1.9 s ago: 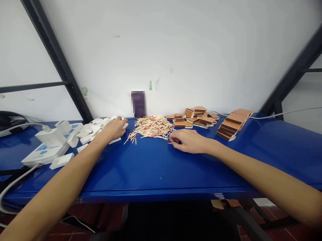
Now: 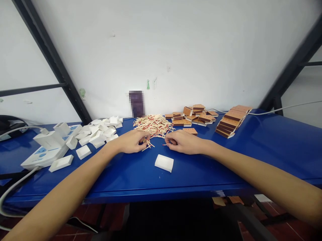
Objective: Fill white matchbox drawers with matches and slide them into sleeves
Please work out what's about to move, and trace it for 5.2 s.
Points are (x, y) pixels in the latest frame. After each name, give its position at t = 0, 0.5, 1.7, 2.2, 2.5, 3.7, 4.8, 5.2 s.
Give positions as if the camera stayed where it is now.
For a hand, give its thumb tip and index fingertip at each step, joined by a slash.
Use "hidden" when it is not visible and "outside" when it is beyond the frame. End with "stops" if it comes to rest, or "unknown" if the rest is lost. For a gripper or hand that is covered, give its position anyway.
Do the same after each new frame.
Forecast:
bunch of red-tipped matches: (148, 143) (158, 144) stops
left hand: (146, 144)/(147, 144) (156, 144)/(156, 145) (156, 141)/(159, 139) (151, 143)/(155, 144) (151, 144)/(155, 145) (155, 146)/(156, 145) (156, 151)/(162, 147) (154, 150)/(161, 149)
right hand: (170, 145)/(171, 147) (166, 144)/(166, 146) (169, 144)/(169, 144) (166, 141)/(165, 143) (165, 142)/(162, 143) (165, 146)/(162, 147) (170, 145)/(171, 145) (168, 145)/(165, 145)

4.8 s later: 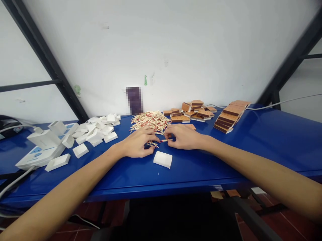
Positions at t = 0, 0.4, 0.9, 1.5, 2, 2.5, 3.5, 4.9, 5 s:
bunch of red-tipped matches: (154, 143) (156, 143) (157, 143) (158, 143) (156, 143) (157, 143) (158, 142) (163, 143) (165, 144)
left hand: (154, 147)/(160, 143) (153, 147)/(159, 146) (151, 144)/(153, 145) (158, 136)/(157, 138) (156, 134)/(152, 140) (149, 145)/(157, 145) (150, 145)/(156, 145) stops
right hand: (169, 141)/(169, 141) (167, 142)/(163, 142) (167, 142)/(167, 143) (168, 144)/(167, 144) (165, 143)/(162, 140) (165, 143)/(161, 143) (167, 139)/(161, 142) (167, 143)/(167, 144) (168, 144)/(169, 144)

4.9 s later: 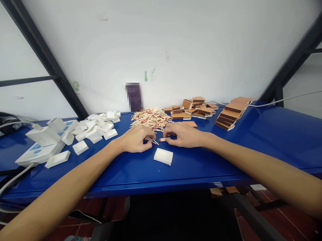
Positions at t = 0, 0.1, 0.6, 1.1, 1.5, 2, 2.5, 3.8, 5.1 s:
left hand: (149, 142)/(154, 142) (148, 142)/(153, 142) (145, 141)/(148, 140) (150, 141)/(151, 142) (155, 139)/(152, 140) (156, 134)/(152, 140) (149, 138)/(152, 140) (149, 137)/(150, 138) (154, 138)/(146, 140)
right hand: (168, 140)/(167, 141) (169, 141)/(169, 141) (164, 142)/(156, 140) (162, 140)/(159, 142) (164, 135)/(162, 137) (162, 138)/(156, 138) (164, 136)/(166, 141) (166, 135)/(163, 134) (163, 136)/(161, 137)

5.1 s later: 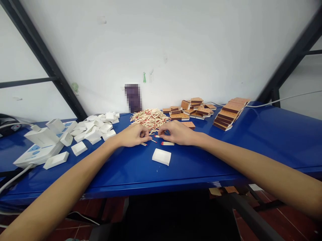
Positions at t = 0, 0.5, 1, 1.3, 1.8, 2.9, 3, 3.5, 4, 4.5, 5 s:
left hand: (152, 139)/(144, 141) (146, 143)/(150, 147) (153, 141)/(156, 142) (152, 132)/(152, 133) (145, 146)/(144, 143) (144, 139)/(150, 140) (143, 139)/(150, 140) (146, 138)/(149, 139) (150, 136)/(149, 138) (154, 138)/(152, 138) (144, 143)/(145, 143)

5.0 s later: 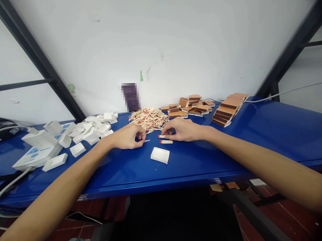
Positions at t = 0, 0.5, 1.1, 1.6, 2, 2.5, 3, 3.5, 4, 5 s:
bunch of red-tipped matches: (166, 141) (165, 140) (160, 138) (160, 138) (160, 138) (160, 140) (160, 139) (161, 154) stops
left hand: (143, 142)/(144, 143) (147, 138)/(148, 138) (156, 142)/(155, 140) (156, 140)/(154, 141) (156, 140)/(154, 140) (155, 141)/(154, 142) (155, 144)/(155, 143) (158, 158)/(155, 156) (158, 163)/(158, 156) (155, 157)/(159, 152)
right hand: (165, 138)/(162, 138) (165, 143)/(162, 139) (161, 140)/(158, 140) (161, 140)/(159, 141) (162, 140)/(160, 141) (163, 141)/(161, 142) (164, 144)/(161, 144) (163, 158)/(164, 158) (166, 157)/(163, 161) (169, 146)/(164, 145)

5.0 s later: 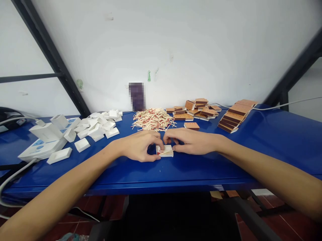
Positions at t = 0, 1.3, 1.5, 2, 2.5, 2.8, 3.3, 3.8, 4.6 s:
few red-tipped matches: hidden (150, 139) (153, 139) (158, 141) (158, 141) (157, 141) (156, 141) (156, 141) (160, 139)
left hand: (159, 158)/(164, 153) (144, 140)/(143, 138) (146, 140)/(147, 141) (149, 133)/(151, 134) (149, 135)/(151, 136) (148, 135)/(153, 136) (156, 136)/(156, 135) (152, 133)/(152, 134) (151, 135)/(158, 135)
right hand: (174, 147)/(169, 147) (169, 131)/(168, 129) (164, 134)/(159, 131) (164, 136)/(157, 136) (163, 137)/(160, 138) (161, 142)/(161, 142) (161, 139)/(161, 141) (162, 139)/(160, 140) (169, 132)/(168, 132)

